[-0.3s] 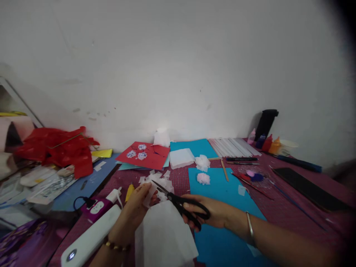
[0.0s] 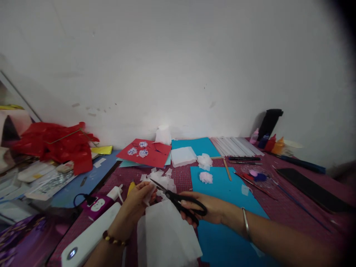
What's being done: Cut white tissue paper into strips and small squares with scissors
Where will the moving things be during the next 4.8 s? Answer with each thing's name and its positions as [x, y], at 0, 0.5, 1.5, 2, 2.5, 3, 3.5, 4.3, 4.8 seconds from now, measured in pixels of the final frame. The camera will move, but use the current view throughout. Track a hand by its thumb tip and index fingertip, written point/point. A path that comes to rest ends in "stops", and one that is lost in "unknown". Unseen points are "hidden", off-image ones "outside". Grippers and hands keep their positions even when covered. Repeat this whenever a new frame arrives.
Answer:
black-handled scissors: [177, 199] [173, 191] [285, 187] [295, 191] [301, 188] [326, 188] [334, 189] [349, 184] [325, 189]
small white tissue square: [149, 195] [149, 190] [188, 178] [181, 174] [175, 171] stops
small folded white tissue piece: [245, 191] [245, 191] [245, 191] [245, 191] [245, 191] [245, 191] [245, 191] [243, 182] [240, 185]
left hand: [156, 185]/[152, 188] [154, 179]/[152, 180] [196, 159]/[194, 157] unknown
right hand: [181, 203]/[178, 206] [178, 192]/[176, 199] [302, 190]/[273, 187] [308, 196]/[281, 191] [319, 196]/[292, 194] [350, 197]/[316, 198] [355, 197]/[320, 197] outside/[334, 186] [346, 204]/[318, 200]

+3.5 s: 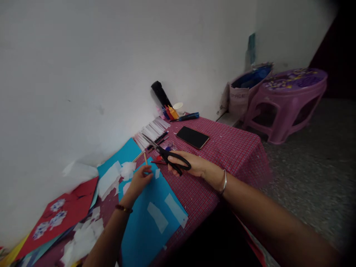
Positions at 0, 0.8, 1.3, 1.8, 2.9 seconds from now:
black-handled scissors: [166, 156] [172, 145] [163, 159] [161, 164] [166, 171]
small folded white tissue piece: [157, 174] [148, 175] [137, 187] [133, 193] [139, 199]
left hand: [155, 171]/[152, 169] [149, 175]/[146, 173] [139, 185]/[139, 181] [135, 192]/[134, 186] [123, 192]/[128, 190]
right hand: [168, 159]/[168, 164] [178, 148]/[171, 149] [167, 167]/[167, 168] [164, 174]/[165, 170] [165, 180]/[163, 172]

